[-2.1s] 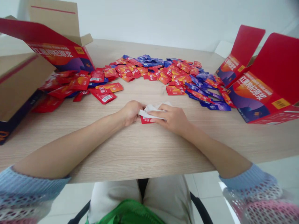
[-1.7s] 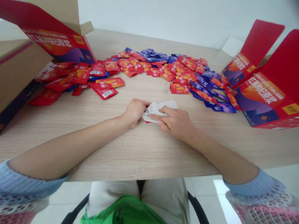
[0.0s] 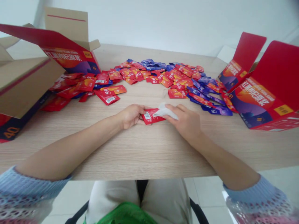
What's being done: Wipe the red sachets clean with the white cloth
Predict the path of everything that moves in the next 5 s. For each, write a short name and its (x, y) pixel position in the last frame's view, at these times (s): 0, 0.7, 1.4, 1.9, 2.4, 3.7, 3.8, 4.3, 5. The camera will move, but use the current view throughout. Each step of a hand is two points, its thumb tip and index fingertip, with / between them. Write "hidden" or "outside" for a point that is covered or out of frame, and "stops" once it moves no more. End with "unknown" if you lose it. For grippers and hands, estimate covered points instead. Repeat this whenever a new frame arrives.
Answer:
white cloth: (165, 111) (166, 111) (155, 116) (179, 109) (157, 119) (156, 113) (165, 110) (162, 111) (165, 116)
red sachet: (152, 116) (154, 117) (148, 119) (158, 116) (150, 114) (153, 120) (158, 118) (156, 118) (154, 114)
right hand: (165, 114)/(165, 104) (168, 113)/(166, 110) (157, 120)/(153, 116) (179, 109)/(180, 108) (157, 126)/(153, 123) (161, 117)/(156, 114) (168, 113)/(164, 111) (166, 112)/(164, 108) (168, 123)/(162, 122)

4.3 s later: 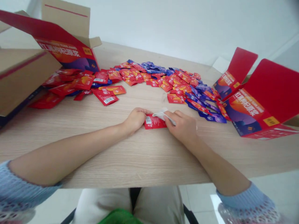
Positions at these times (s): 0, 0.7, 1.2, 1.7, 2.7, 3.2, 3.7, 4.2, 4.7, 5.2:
white cloth: (162, 115) (164, 121) (156, 123) (155, 123) (159, 116) (174, 108) (152, 117) (168, 116) (166, 116) (154, 115)
red sachet: (156, 122) (153, 118) (150, 116) (149, 118) (151, 120) (157, 119) (146, 122) (154, 118) (153, 119) (147, 121)
left hand: (149, 119)/(157, 117) (147, 116)/(154, 115) (148, 118)/(156, 114) (148, 120)/(157, 118) (148, 117)/(155, 114) (146, 116)/(154, 114) (145, 104)/(154, 112) (147, 116)/(153, 114) (147, 116)/(153, 115) (149, 108)/(153, 113)
right hand: (166, 117)/(164, 113) (167, 128)/(160, 126) (157, 133)/(153, 128) (156, 132)/(151, 129) (161, 117)/(160, 114) (175, 109)/(175, 106) (152, 126)/(145, 121) (168, 123)/(162, 118) (166, 120)/(163, 115) (154, 123)/(149, 116)

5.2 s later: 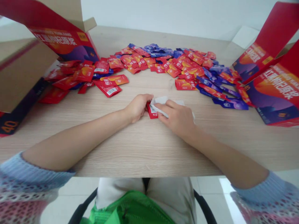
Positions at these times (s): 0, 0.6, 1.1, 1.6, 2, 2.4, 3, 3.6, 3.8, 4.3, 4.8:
white cloth: (160, 104) (193, 102) (195, 103) (192, 103) (188, 101) (186, 94) (193, 96) (191, 102) (183, 102) (158, 107) (193, 92)
red sachet: (153, 111) (158, 105) (108, 57) (106, 69) (105, 77) stops
red sachet: (185, 85) (185, 85) (185, 85) (185, 85) (185, 85) (185, 85) (174, 93) (163, 111) (162, 106) (171, 102) (174, 103)
left hand: (154, 97)/(159, 102) (153, 106)/(157, 103) (100, 70)/(98, 49) (114, 86)/(112, 78) (133, 87)/(134, 81) (174, 90)/(169, 84) (175, 100)/(171, 87) (154, 118)/(157, 100) (158, 118)/(155, 99) (156, 116)/(155, 100) (160, 117)/(158, 95)
right hand: (160, 113)/(155, 105) (192, 105)/(188, 98) (193, 105)/(188, 98) (192, 106)/(187, 99) (186, 104)/(184, 96) (187, 94)/(182, 89) (204, 83)/(199, 82) (197, 88)/(196, 87) (186, 88)/(185, 83) (159, 111)/(157, 107) (192, 88)/(189, 89)

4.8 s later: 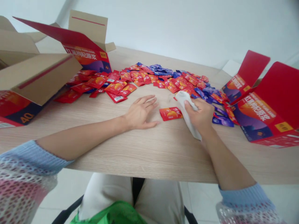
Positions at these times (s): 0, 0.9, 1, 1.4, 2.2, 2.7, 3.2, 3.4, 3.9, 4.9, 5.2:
white cloth: (186, 106) (185, 106) (189, 105) (168, 111) (174, 109) (165, 113) (186, 112) (188, 103) (164, 114) (163, 116) (170, 112)
red sachet: (171, 113) (171, 113) (171, 113) (165, 115) (166, 114) (169, 109) (168, 113) (168, 111) (163, 108) (161, 109) (159, 114)
left hand: (158, 124)/(158, 105) (162, 122)/(157, 115) (163, 125)/(158, 114) (160, 126)/(169, 118) (155, 122)/(165, 120) (157, 120)/(161, 123) (156, 120)/(164, 121) (158, 121)/(164, 119) (156, 120)/(161, 120) (150, 128)/(153, 127) (151, 126)/(155, 127)
right hand: (186, 102)/(184, 104) (184, 107)/(187, 109) (187, 105)/(189, 107) (168, 113)/(168, 112) (173, 112)/(174, 109) (166, 120)/(166, 123) (183, 113)/(184, 114) (186, 104)/(185, 106) (164, 119)/(160, 115) (162, 124)/(156, 119) (169, 114)/(168, 112)

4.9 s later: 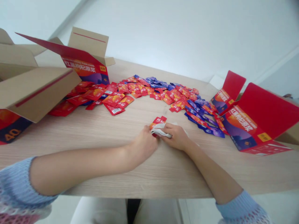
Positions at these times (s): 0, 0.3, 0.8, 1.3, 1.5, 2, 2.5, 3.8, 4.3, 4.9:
white cloth: (160, 130) (166, 125) (163, 129) (170, 123) (170, 125) (158, 130) (166, 122) (160, 131) (171, 119) (162, 126)
red sachet: (158, 123) (156, 128) (160, 136) (163, 133) (163, 134) (161, 130) (161, 131) (156, 130) (157, 127) (157, 126)
left hand: (148, 142)/(151, 141) (149, 141)/(152, 141) (153, 144)/(161, 141) (153, 146)/(160, 141) (152, 147)/(159, 141) (151, 143)/(158, 138) (148, 142)/(158, 138) (147, 142)/(154, 138) (147, 141)/(151, 138) (149, 138)/(154, 133)
right hand: (160, 138)/(154, 133) (166, 127)/(165, 125) (163, 131)/(162, 131) (169, 126)/(169, 124) (170, 124)/(169, 123) (159, 132)/(158, 131) (167, 123)/(167, 123) (160, 133)/(160, 132) (171, 121)/(171, 119) (162, 128)/(163, 129)

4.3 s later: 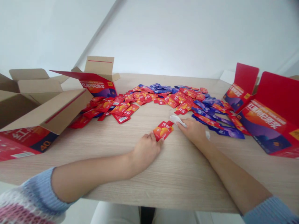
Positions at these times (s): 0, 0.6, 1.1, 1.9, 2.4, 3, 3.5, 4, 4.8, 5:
white cloth: (178, 121) (168, 128) (175, 122) (171, 126) (168, 130) (173, 124) (163, 133) (174, 123) (165, 132) (170, 127)
left hand: (154, 145)/(159, 142) (156, 142)/(161, 137) (156, 141)/(162, 136) (155, 146)/(161, 142) (154, 146)/(158, 143) (155, 143)/(156, 143) unknown
right hand: (178, 122)/(179, 121) (168, 131)/(171, 132) (177, 125)/(179, 126) (170, 128)/(175, 130) (166, 135)/(166, 133) (172, 128)/(176, 130) (163, 135)/(166, 137) (173, 126)/(177, 129) (165, 135)/(167, 137) (171, 130)/(174, 133)

